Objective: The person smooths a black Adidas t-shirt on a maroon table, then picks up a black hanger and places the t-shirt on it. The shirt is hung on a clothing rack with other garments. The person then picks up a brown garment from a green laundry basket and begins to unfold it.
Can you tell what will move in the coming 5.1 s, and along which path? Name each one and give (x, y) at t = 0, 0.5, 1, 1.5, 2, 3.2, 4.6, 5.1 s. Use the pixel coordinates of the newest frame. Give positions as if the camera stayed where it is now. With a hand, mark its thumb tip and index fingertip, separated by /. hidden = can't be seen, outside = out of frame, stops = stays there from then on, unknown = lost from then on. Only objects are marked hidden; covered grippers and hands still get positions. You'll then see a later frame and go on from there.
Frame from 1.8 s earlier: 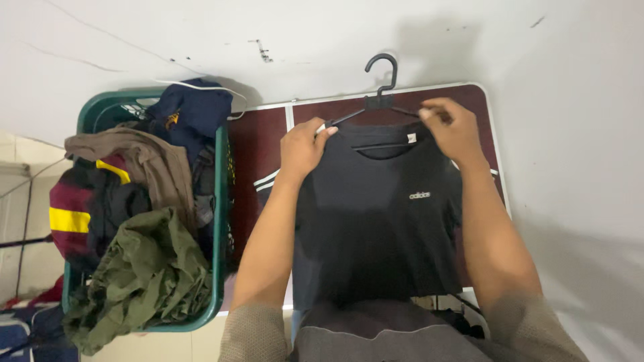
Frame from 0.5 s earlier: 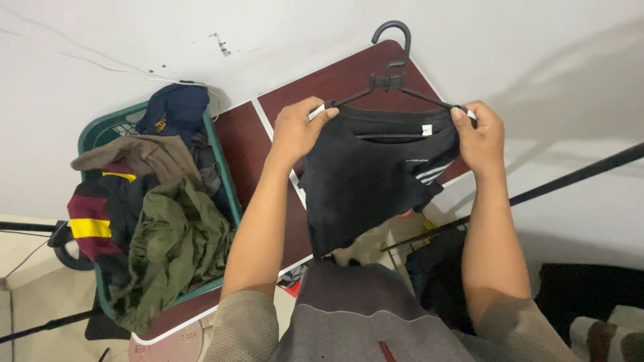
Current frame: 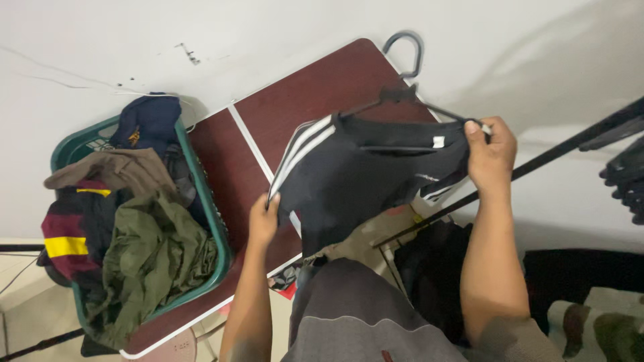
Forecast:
black Adidas t-shirt: (357, 176) (379, 192) (429, 213) (532, 249) outside outside outside outside
black plastic hanger: (399, 97) (414, 121) (472, 163) (588, 208) outside outside hidden hidden
left hand: (278, 197)/(277, 202) (306, 156)/(299, 141) (379, 159)/(384, 163) (484, 181)/(487, 186) outside outside unknown
right hand: (468, 122)/(473, 129) (476, 156)/(477, 166) (543, 214)/(522, 212) (642, 278)/(623, 263) outside outside unknown

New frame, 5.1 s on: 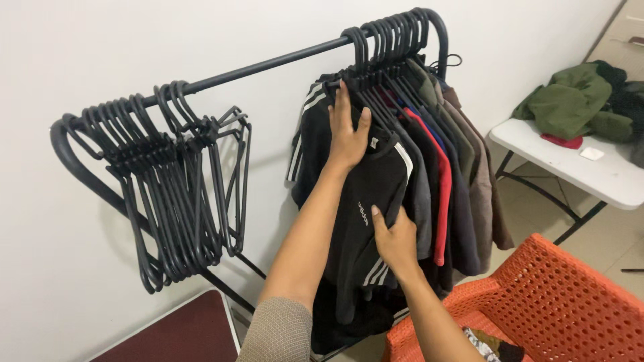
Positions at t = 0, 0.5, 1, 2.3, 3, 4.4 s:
black Adidas t-shirt: (357, 206) (360, 209) (333, 224) outside outside hidden
left hand: (369, 110)/(341, 83) (366, 127)/(340, 104) (365, 242)/(347, 226) outside unknown
right hand: (375, 208)/(381, 197) (369, 249)/(372, 243) (373, 314)/(378, 312) outside unknown

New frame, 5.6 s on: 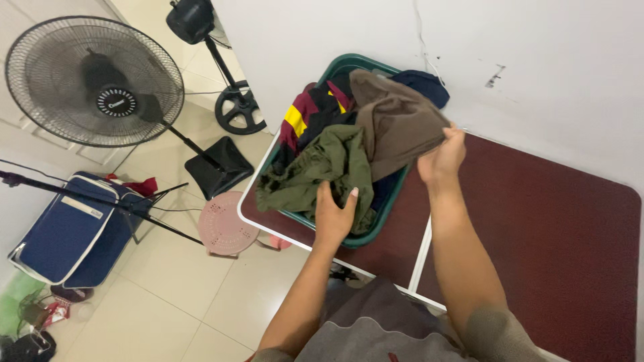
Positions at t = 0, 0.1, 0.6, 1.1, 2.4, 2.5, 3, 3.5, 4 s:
brown garment: (397, 123) (412, 125) (521, 202) outside (637, 331) (620, 335) (582, 334) (575, 308) (610, 342)
left hand: (355, 191)/(327, 178) (358, 195)/(326, 179) (354, 189)/(326, 176) (357, 182)/(323, 163) (563, 258)/(581, 222) (539, 266)/(579, 218) (552, 277)/(568, 270) (531, 238)/(551, 227) (498, 274)/(525, 247)
right hand: (448, 127)/(436, 109) (470, 131)/(457, 111) outside/(637, 183) outside outside outside (584, 295)/(582, 281) (606, 315)/(618, 318) outside

